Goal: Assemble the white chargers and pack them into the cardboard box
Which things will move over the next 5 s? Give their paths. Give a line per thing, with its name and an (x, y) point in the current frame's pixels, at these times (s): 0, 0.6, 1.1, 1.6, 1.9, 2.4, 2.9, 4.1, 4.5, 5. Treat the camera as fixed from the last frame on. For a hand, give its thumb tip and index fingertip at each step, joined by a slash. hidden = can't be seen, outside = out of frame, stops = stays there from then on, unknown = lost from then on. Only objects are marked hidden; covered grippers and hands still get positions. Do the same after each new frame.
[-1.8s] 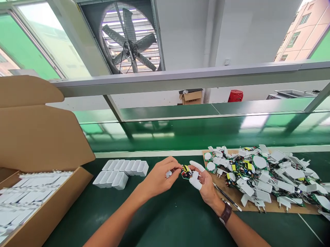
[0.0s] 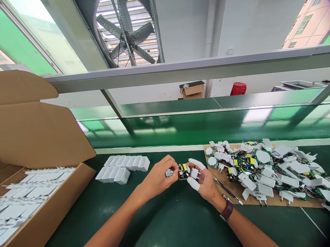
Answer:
circuit board with white plug: (184, 172) (190, 164) (183, 186) (180, 190) (180, 191) stops
metal tweezers: (228, 191) (228, 191) (213, 192) (192, 193) (191, 190) (191, 190) (189, 190) (190, 190) (190, 191) (199, 163)
left hand: (176, 169)/(176, 174) (181, 174)/(176, 160) (185, 192)/(183, 177) (182, 199)/(180, 178) (180, 200)/(180, 177) (180, 199)/(181, 178) (180, 199)/(182, 179) (179, 198)/(181, 178) (179, 198)/(182, 179) (180, 201)/(182, 181)
right hand: (188, 179)/(188, 161) (192, 172)/(193, 157) (219, 190)/(213, 178) (207, 196)/(195, 188) (206, 193)/(194, 185) (205, 195)/(195, 187) (206, 197)/(197, 197) (206, 196)/(194, 190) (205, 196)/(194, 191) (210, 171)/(201, 164)

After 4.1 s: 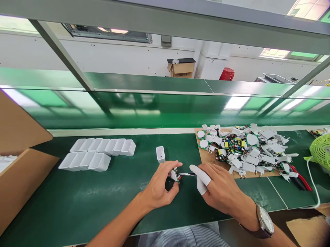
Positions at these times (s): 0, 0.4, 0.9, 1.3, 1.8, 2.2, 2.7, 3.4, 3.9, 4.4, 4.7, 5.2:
white charger shell: (160, 154) (160, 154) (160, 154) (160, 154) (160, 154) (160, 154) (160, 154) (160, 154) (161, 150) (152, 147) (147, 149) (147, 150)
circuit board with white plug: (175, 175) (175, 175) (176, 177) (180, 184) (182, 182) (184, 183) (180, 181) (181, 159) (181, 183) stops
metal tweezers: (188, 174) (187, 175) (196, 147) (197, 153) (204, 159) (212, 165) stops
left hand: (174, 181)/(178, 163) (174, 181)/(179, 163) (175, 184)/(180, 165) (182, 191)/(186, 174) (178, 189)/(187, 177) (179, 188)/(189, 177) (157, 157)/(152, 146) (162, 170)/(160, 153) (166, 156)/(163, 143) (156, 148)/(151, 138) (147, 144)/(147, 138) (147, 147)/(147, 139)
right hand: (205, 178)/(193, 174) (203, 178)/(191, 174) (205, 154)/(197, 147) (206, 156)/(199, 151) (198, 158)/(192, 155) (178, 126)/(180, 124) (182, 180)/(178, 165) (187, 167)/(186, 164) (176, 179)/(170, 173) (172, 147)/(167, 145) (173, 156)/(172, 162) (163, 151)/(161, 146)

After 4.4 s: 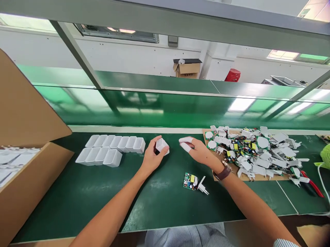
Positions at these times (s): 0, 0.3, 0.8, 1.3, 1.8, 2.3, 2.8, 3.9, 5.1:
white charger shell: (162, 146) (158, 147) (159, 148) (170, 153) (171, 152) (172, 154) (172, 155) (175, 156) (175, 158)
circuit board with white plug: (191, 182) (191, 182) (191, 182) (187, 177) (182, 151) (181, 153) (182, 153) (184, 155) (175, 151)
left hand: (167, 147)/(161, 137) (159, 142)/(158, 137) (160, 146)/(158, 138) (175, 158)/(169, 143) (173, 159)/(168, 140) (173, 159)/(170, 140) (174, 160)/(170, 140) (177, 162)/(173, 141) (180, 163)/(169, 139)
right hand: (182, 146)/(177, 145) (183, 155)/(181, 161) (174, 150)/(171, 145) (197, 182)/(187, 168) (188, 157)/(185, 142) (189, 160)/(181, 147) (190, 161)/(181, 148) (187, 161)/(182, 147) (182, 161)/(175, 154)

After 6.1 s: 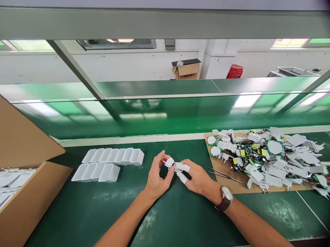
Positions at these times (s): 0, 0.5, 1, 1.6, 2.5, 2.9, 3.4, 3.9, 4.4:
white charger shell: (178, 168) (176, 167) (177, 169) (180, 165) (179, 164) (180, 163) (180, 166) (182, 162) (178, 167)
circuit board with white plug: (171, 164) (170, 163) hidden hidden (190, 158) (185, 153) (179, 162) (179, 159) hidden
left hand: (171, 167)/(165, 152) (169, 168)/(165, 152) (179, 176)/(168, 158) (176, 173)/(174, 159) (178, 172)/(173, 158) (179, 173)/(173, 156) (179, 174)/(176, 156) (181, 176)/(170, 152) (179, 174)/(169, 157)
right hand: (180, 173)/(174, 168) (180, 173)/(174, 168) (182, 166)/(173, 169) (181, 172)/(182, 159) (183, 167)/(181, 159) (183, 167)/(186, 154) (184, 170)/(176, 164) (186, 167)/(177, 162) (181, 166)/(174, 167)

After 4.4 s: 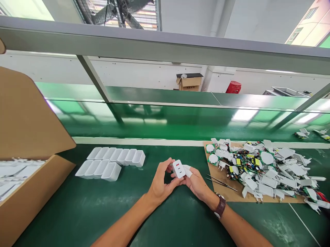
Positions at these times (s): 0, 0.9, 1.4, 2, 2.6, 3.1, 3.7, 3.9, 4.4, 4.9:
white charger shell: (178, 169) (180, 170) (179, 170) (178, 170) (181, 153) (190, 152) stops
white charger shell: (139, 158) (139, 158) (139, 158) (139, 158) (139, 158) (139, 158) (165, 163) (168, 165) (165, 165) (162, 166)
circuit board with white plug: hidden hidden hidden hidden hidden hidden hidden hidden (244, 136) (184, 178)
left hand: (178, 176)/(171, 159) (178, 176)/(174, 161) (174, 177)/(174, 154) (177, 174)/(180, 170) (182, 158)/(182, 153) (177, 156)/(179, 146) (167, 167)/(164, 169) (174, 171)/(172, 170) (168, 173)/(168, 168) (166, 169)/(167, 158)
right hand: (181, 169)/(174, 169) (181, 168)/(173, 169) (178, 178)/(183, 160) (176, 179)/(181, 157) (179, 181)/(176, 175) (181, 183)/(178, 180) (181, 180)/(180, 176) (207, 162)/(202, 157) (245, 140)/(240, 140) (194, 171)/(190, 169)

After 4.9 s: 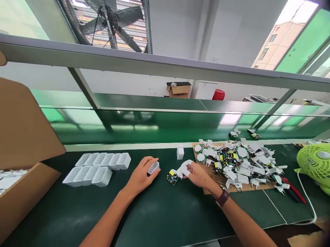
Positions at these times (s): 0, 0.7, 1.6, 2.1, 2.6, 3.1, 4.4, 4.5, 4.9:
white charger shell: (154, 168) (160, 170) (162, 171) (162, 171) (162, 170) (163, 170) (168, 170) (168, 169) (171, 172)
circuit board with white plug: (174, 176) (173, 167) (171, 167) (171, 167) (171, 166) (171, 166) (166, 165) (165, 170) (163, 170)
left hand: (158, 169)/(158, 159) (162, 179)/(160, 157) (164, 174)/(165, 158) (165, 174)/(165, 157) (165, 175)/(164, 156) (166, 175)/(165, 156) (168, 177)/(157, 152) (167, 175)/(158, 153) (161, 167)/(158, 156)
right hand: (183, 168)/(180, 168) (180, 172)/(173, 161) (177, 174)/(173, 160) (176, 174)/(173, 160) (175, 173)/(172, 159) (174, 174)/(173, 160) (174, 175)/(167, 170) stops

